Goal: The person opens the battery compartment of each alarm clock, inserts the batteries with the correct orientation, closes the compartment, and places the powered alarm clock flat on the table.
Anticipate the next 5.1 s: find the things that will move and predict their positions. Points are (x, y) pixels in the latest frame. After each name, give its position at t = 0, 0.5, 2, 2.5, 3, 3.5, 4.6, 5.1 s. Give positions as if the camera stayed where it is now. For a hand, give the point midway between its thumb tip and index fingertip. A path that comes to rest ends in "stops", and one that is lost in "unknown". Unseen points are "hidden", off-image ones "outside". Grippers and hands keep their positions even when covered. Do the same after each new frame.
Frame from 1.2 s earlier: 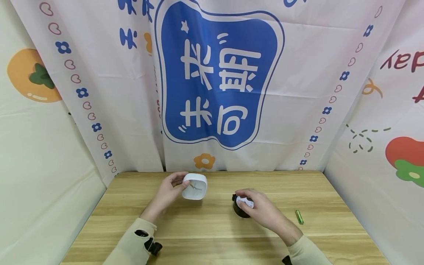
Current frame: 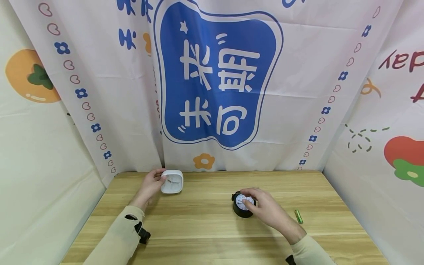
black and white twin-bell alarm clock: (243, 205) (243, 205) (243, 205) (243, 205) (242, 204) (242, 204) (236, 198) (232, 195)
left hand: (162, 171) (159, 174) (170, 178) (182, 186) (188, 195) (192, 201) (203, 198) (208, 195)
right hand: (235, 196) (236, 196) (235, 199) (236, 201) (236, 203) (236, 203) (229, 197) (226, 194)

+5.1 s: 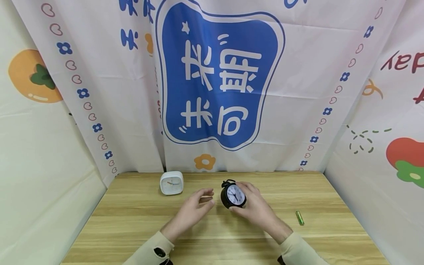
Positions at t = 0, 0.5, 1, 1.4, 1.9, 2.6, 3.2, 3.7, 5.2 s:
black and white twin-bell alarm clock: (233, 196) (230, 195) (228, 196) (224, 195) (219, 195) (216, 191) (218, 190) (219, 193) (223, 205)

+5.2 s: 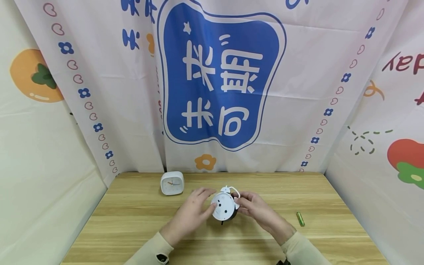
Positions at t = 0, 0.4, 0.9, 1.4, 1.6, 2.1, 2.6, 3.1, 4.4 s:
black and white twin-bell alarm clock: (224, 205) (224, 213) (223, 216) (223, 216) (224, 213) (225, 212) (225, 219) (225, 223) (226, 225)
left hand: (211, 197) (211, 201) (211, 207) (212, 206) (211, 204) (211, 206) (210, 204) (210, 207) (215, 222)
right hand: (227, 198) (225, 202) (224, 204) (224, 202) (225, 200) (226, 201) (226, 207) stops

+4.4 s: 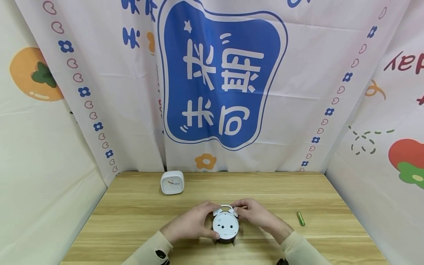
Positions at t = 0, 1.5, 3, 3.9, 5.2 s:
left hand: (215, 221) (216, 215) (216, 215) (213, 213) (211, 211)
right hand: (226, 209) (223, 216) (222, 216) (225, 222) (227, 223)

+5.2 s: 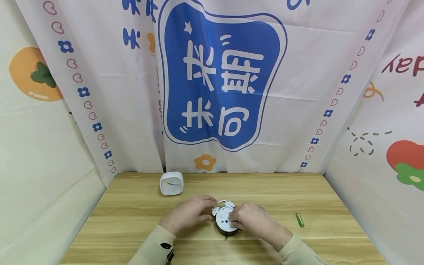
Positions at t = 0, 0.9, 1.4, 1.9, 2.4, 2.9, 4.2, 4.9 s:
white battery cover: (229, 227) (227, 226) (226, 224) (227, 222) (229, 218) (238, 211) (259, 208) (261, 213)
right hand: (227, 224) (229, 222) (223, 221) (222, 220) (224, 217) (231, 212) (255, 207) (256, 212)

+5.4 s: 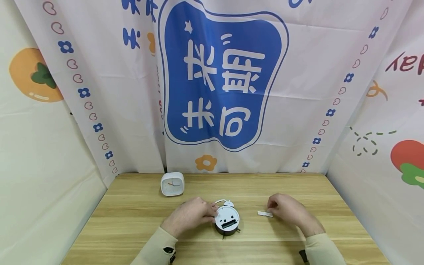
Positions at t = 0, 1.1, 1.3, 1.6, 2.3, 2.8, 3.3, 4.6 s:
right hand: (262, 211) (287, 207) (290, 210) (291, 212) (292, 213) (292, 210) (293, 208) (294, 212)

